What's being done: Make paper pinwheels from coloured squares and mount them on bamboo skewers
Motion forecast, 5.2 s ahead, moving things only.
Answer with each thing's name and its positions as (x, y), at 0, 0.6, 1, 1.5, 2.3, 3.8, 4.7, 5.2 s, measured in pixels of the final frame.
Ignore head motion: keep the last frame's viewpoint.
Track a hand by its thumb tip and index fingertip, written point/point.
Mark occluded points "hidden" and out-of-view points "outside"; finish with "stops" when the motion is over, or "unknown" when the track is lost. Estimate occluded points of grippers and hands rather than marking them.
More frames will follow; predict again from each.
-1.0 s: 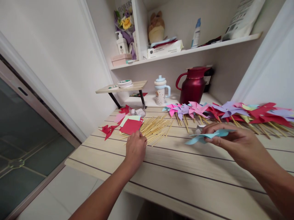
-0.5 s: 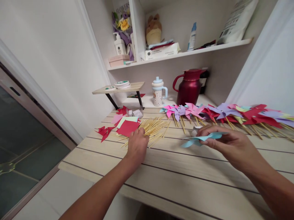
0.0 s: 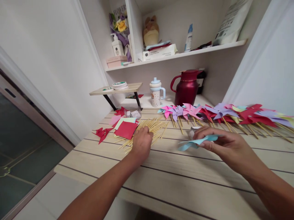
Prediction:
light blue paper pinwheel: (198, 142) (197, 142) (197, 142) (197, 142) (214, 122) (231, 128) (203, 135) (206, 136)
bamboo skewer: hidden hidden hidden hidden (168, 133) (178, 125) (186, 129) (193, 130)
left hand: (149, 138)/(151, 139) (149, 140)/(151, 143) (149, 140)/(149, 141) (149, 139)/(150, 141) (170, 133)/(172, 136) (179, 128)/(184, 126) (179, 135)/(188, 132) (181, 136)/(189, 137)
right hand: (197, 142)/(197, 141) (197, 143)/(196, 141) (195, 143)/(195, 141) (196, 142)/(196, 142) (216, 122)/(217, 122) (234, 125)/(234, 125) (208, 134)/(203, 133) (212, 134)/(205, 132)

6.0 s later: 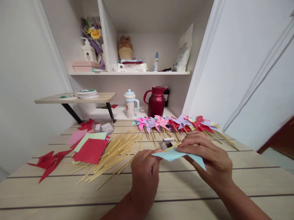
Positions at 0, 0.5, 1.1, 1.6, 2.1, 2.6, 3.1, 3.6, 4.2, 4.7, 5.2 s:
light blue paper pinwheel: (178, 155) (178, 156) (177, 157) (177, 151) (180, 143) (178, 139) (182, 137) (183, 141) (176, 153) stops
bamboo skewer: (168, 149) (171, 150) (170, 150) (160, 146) (148, 180) (140, 141) (152, 148) (153, 144) (155, 146) (157, 146) (158, 145)
left hand: (158, 156)/(166, 153) (158, 156)/(166, 154) (156, 156)/(165, 154) (155, 153)/(162, 145) (155, 145)/(153, 145) (150, 134)/(138, 121) (157, 147)/(147, 133) (158, 146)/(152, 146) (157, 143)/(160, 147) (158, 146)/(160, 149) (160, 149)/(160, 148)
right hand: (182, 150)/(177, 151) (182, 150)/(177, 152) (182, 150)/(176, 151) (184, 148)/(178, 149) (184, 142)/(185, 142) (181, 139)/(182, 139) (186, 137)/(186, 137) (186, 140)/(186, 141) (178, 150)/(174, 151) stops

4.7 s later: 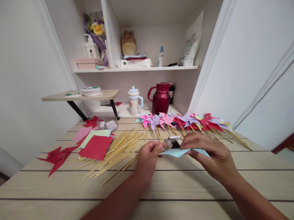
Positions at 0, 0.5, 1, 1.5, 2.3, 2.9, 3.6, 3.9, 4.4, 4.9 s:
light blue paper pinwheel: (183, 152) (183, 154) (186, 152) (184, 155) (200, 145) (194, 144) (188, 150) (190, 152) (190, 152) (194, 154)
bamboo skewer: (162, 144) (164, 143) (157, 137) (167, 146) (150, 143) (159, 138) (154, 137) (163, 144) (166, 142) (179, 147)
left hand: (163, 144)/(166, 147) (166, 147)/(166, 146) (158, 142)/(161, 143) (167, 150)/(168, 149) (149, 134)/(150, 137) (159, 139)/(161, 141) (157, 138)/(160, 139) (165, 145)/(169, 147) (164, 147)/(168, 157) (166, 155)/(174, 156)
right hand: (185, 149)/(182, 149) (186, 150)/(182, 150) (188, 149)/(185, 149) (186, 151)/(183, 151) (199, 143)/(199, 144) (194, 143)/(194, 144) (188, 148)/(186, 149) (193, 148)/(188, 148) (195, 149)/(190, 147) (199, 150)/(195, 148)

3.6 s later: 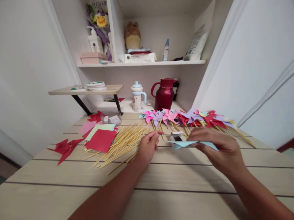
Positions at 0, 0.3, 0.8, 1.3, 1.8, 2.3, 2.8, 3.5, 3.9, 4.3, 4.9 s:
light blue paper pinwheel: (191, 144) (194, 146) (193, 145) (198, 147) (199, 149) (201, 147) (195, 147) (180, 138) (170, 164) (171, 155) (169, 148)
bamboo skewer: (157, 131) (165, 138) (169, 136) (182, 141) (183, 142) (180, 140) (171, 138) (157, 133) (149, 129) hidden hidden
left hand: (160, 133)/(163, 134) (168, 139)/(172, 142) (167, 141)/(171, 150) (169, 148)/(177, 150) (169, 147)/(175, 144) (166, 147)/(172, 143) (163, 146)/(169, 142) (153, 138)/(155, 138) (147, 133)/(149, 135) (150, 139)/(151, 127) (170, 142)/(165, 144)
right hand: (191, 142)/(189, 142) (196, 142)/(191, 142) (198, 143)/(193, 141) (202, 144)/(199, 141) (208, 145)/(201, 145) (212, 142)/(207, 141) (207, 147)/(207, 146) (183, 134)/(185, 134) (168, 159)/(174, 159) (169, 148)/(172, 149) (170, 141)/(172, 142)

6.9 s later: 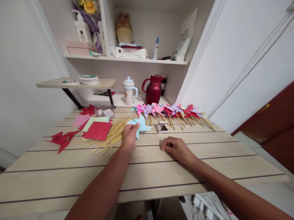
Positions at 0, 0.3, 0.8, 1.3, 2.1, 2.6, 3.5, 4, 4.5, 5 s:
light blue paper pinwheel: (139, 125) (142, 124) (142, 120) (150, 124) (155, 122) (154, 124) (153, 124) stops
left hand: (141, 122)/(139, 128) (142, 122)/(140, 126) (142, 120)/(141, 123) (150, 122)/(148, 125) (146, 119)/(151, 121) (154, 126)/(155, 132) (151, 125)/(151, 129) (153, 125)/(153, 127) (152, 124)/(152, 127) (154, 125)/(153, 130)
right hand: (163, 148)/(162, 149) (160, 141)/(157, 143) (156, 115)/(155, 111) (153, 119)/(152, 124) (156, 120)/(156, 121) (155, 123)/(155, 124) (154, 123)/(154, 125) (155, 122)/(156, 126) (155, 121)/(155, 127) (154, 123)/(157, 130)

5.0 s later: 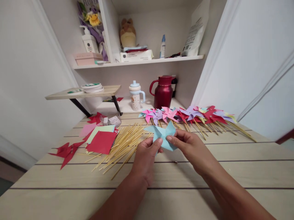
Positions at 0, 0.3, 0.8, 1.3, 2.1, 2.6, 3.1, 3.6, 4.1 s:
light blue paper pinwheel: (163, 135) (163, 137) (162, 137) (162, 137) (162, 137) (159, 135) (154, 131) (154, 132) (157, 133)
left hand: (165, 138)/(165, 144) (166, 140)/(163, 146) (165, 141)/(162, 147) (164, 142)/(163, 142) (164, 138)/(164, 143) (159, 136)/(158, 142) (156, 135)/(155, 141) (157, 135)/(155, 144) (160, 138)/(157, 148)
right hand: (165, 136)/(170, 144) (165, 138)/(171, 145) (164, 138)/(170, 145) (164, 139)/(172, 146) (165, 137)/(172, 144) (168, 133)/(167, 132) (160, 143)/(161, 142) (162, 141)/(164, 145) (163, 141)/(168, 146)

